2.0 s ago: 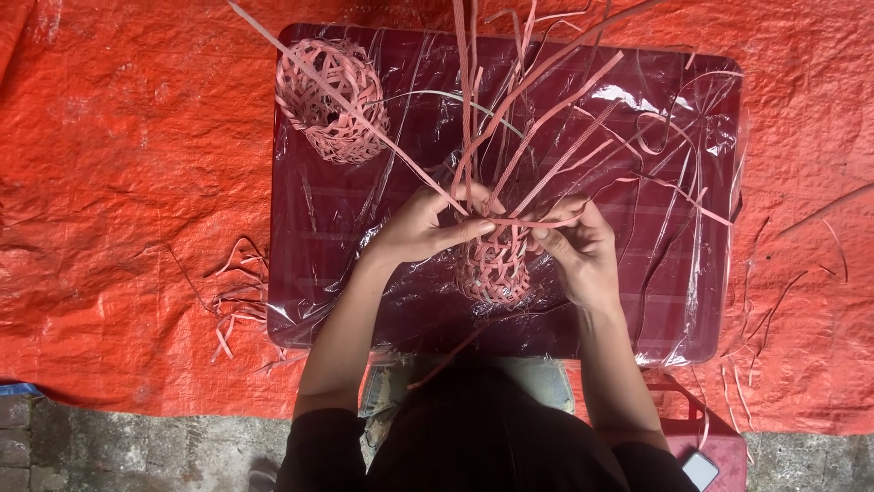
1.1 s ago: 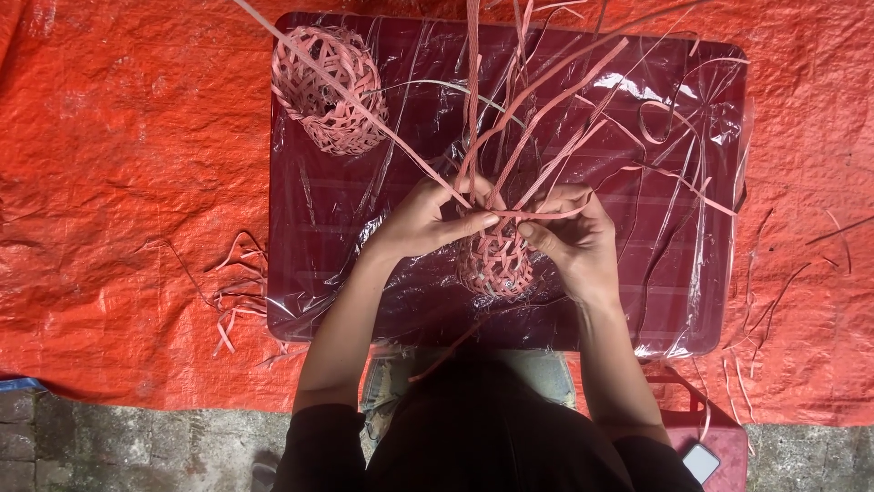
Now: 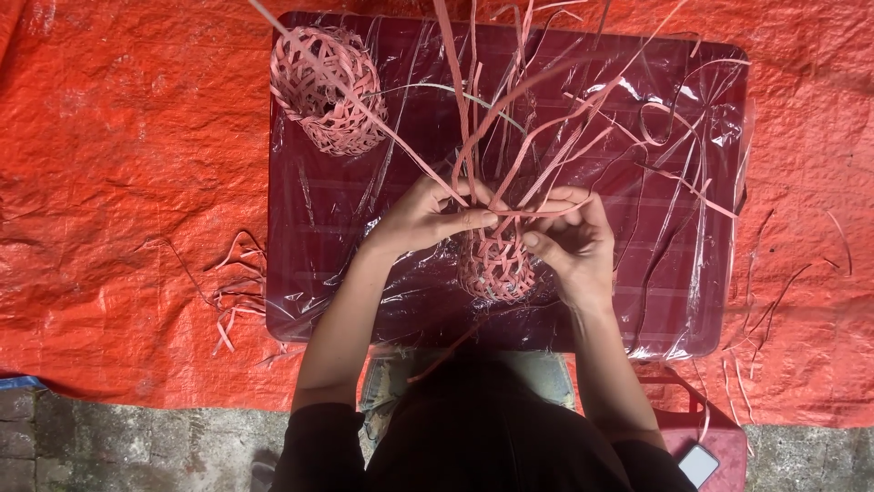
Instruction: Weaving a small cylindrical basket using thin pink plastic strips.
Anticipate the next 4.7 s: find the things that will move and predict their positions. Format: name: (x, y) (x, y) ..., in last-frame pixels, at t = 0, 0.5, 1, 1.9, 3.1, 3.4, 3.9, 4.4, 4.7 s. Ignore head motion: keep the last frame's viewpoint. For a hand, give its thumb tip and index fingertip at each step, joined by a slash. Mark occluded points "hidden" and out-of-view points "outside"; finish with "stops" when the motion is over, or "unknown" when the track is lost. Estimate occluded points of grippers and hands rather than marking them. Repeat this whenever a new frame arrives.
left hand: (493, 222)/(496, 215) (498, 223)/(499, 217) (505, 227)/(508, 225) (504, 218)/(519, 193) (480, 211)/(459, 156) (508, 318)/(479, 195) (488, 293)/(487, 202) (496, 301)/(489, 207) (479, 275)/(505, 214)
right hand: (522, 237)/(554, 196) (514, 242)/(539, 219) (534, 223)/(541, 218) (549, 217)/(547, 215) (546, 205)/(551, 205) stops

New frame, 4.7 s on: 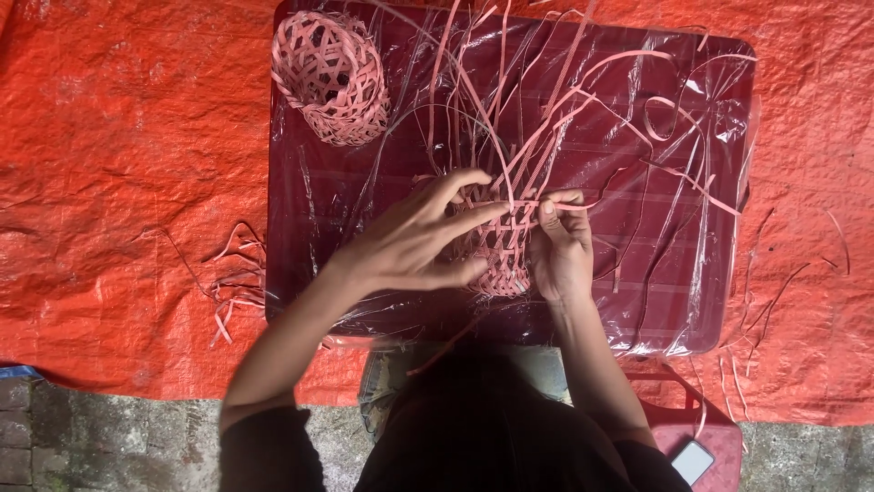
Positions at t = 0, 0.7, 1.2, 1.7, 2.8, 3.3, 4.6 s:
unfinished pink woven basket with long loose strips: (497, 250) (493, 249) (496, 251) (493, 248) (486, 253) (480, 254) (476, 257)
left hand: (484, 269)/(511, 208) (447, 216)/(512, 196) (464, 219)/(503, 195) (500, 307)/(487, 198) (477, 199)/(497, 187) (506, 186)/(510, 166) (512, 196)/(520, 181)
right hand: (553, 206)/(558, 203) (550, 208)/(556, 205) (553, 209)/(559, 207) (550, 207)/(555, 204) (542, 211)/(547, 210) (536, 215)/(541, 213) (533, 213)/(539, 212)

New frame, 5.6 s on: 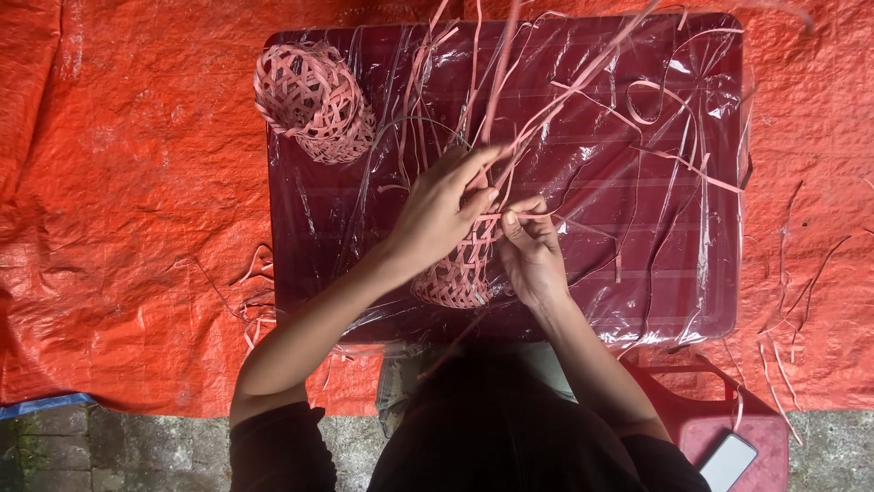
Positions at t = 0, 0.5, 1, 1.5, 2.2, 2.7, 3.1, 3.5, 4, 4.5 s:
left hand: (492, 195)/(503, 151) (510, 210)/(469, 122) (489, 301)/(469, 216) (469, 305)/(440, 220) (455, 304)/(445, 223) (457, 310)/(461, 260) stops
right hand: (512, 215)/(515, 214) (517, 216)/(520, 214) (487, 229)/(487, 225) (459, 239)/(459, 228) (503, 205)/(501, 190) (470, 221)/(475, 211) (474, 223)/(476, 219) (479, 218)/(483, 215) (477, 214)/(478, 206) (460, 226)/(479, 210)

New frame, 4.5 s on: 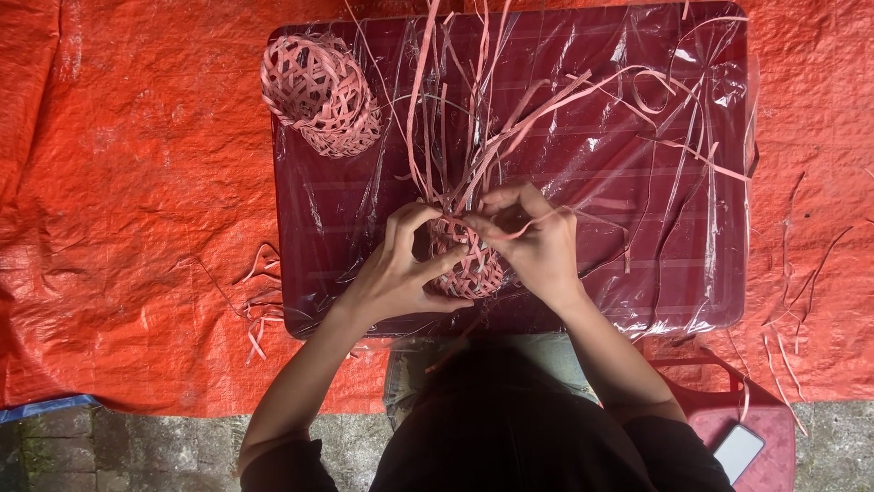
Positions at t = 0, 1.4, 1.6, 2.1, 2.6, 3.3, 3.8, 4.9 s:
left hand: (467, 303)/(470, 250) (471, 305)/(469, 252) (472, 304)/(468, 253) (476, 309)/(481, 242) (474, 306)/(480, 226) (472, 311)/(476, 215) (457, 317)/(468, 210) (451, 322)/(463, 215)
right hand: (471, 217)/(490, 200) (483, 225)/(482, 208) (481, 229)/(480, 212) (485, 212)/(486, 209) (491, 215)/(484, 210) (485, 220)/(490, 195) (482, 218)/(487, 204) (506, 225)/(513, 189)

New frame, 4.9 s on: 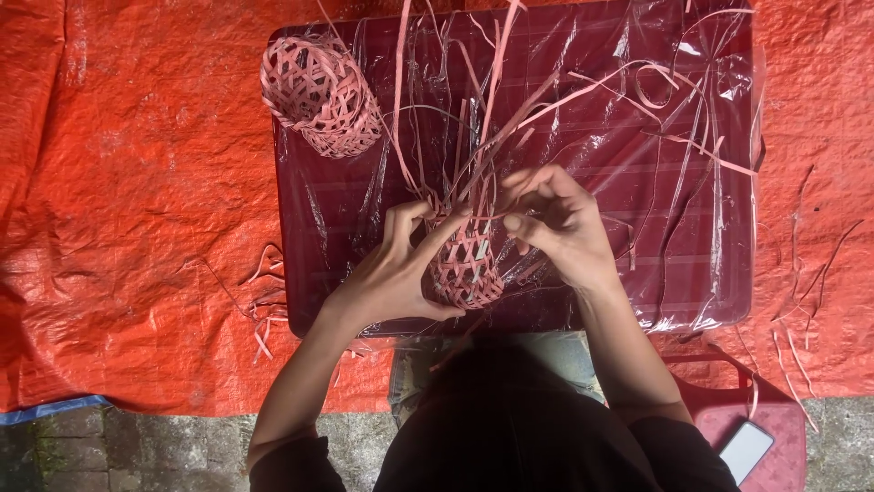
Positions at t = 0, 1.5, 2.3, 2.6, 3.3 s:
right hand: (506, 222)/(513, 186) (474, 260)/(458, 261) (467, 272)/(461, 267) (464, 265)/(464, 257) (470, 254)/(467, 256)

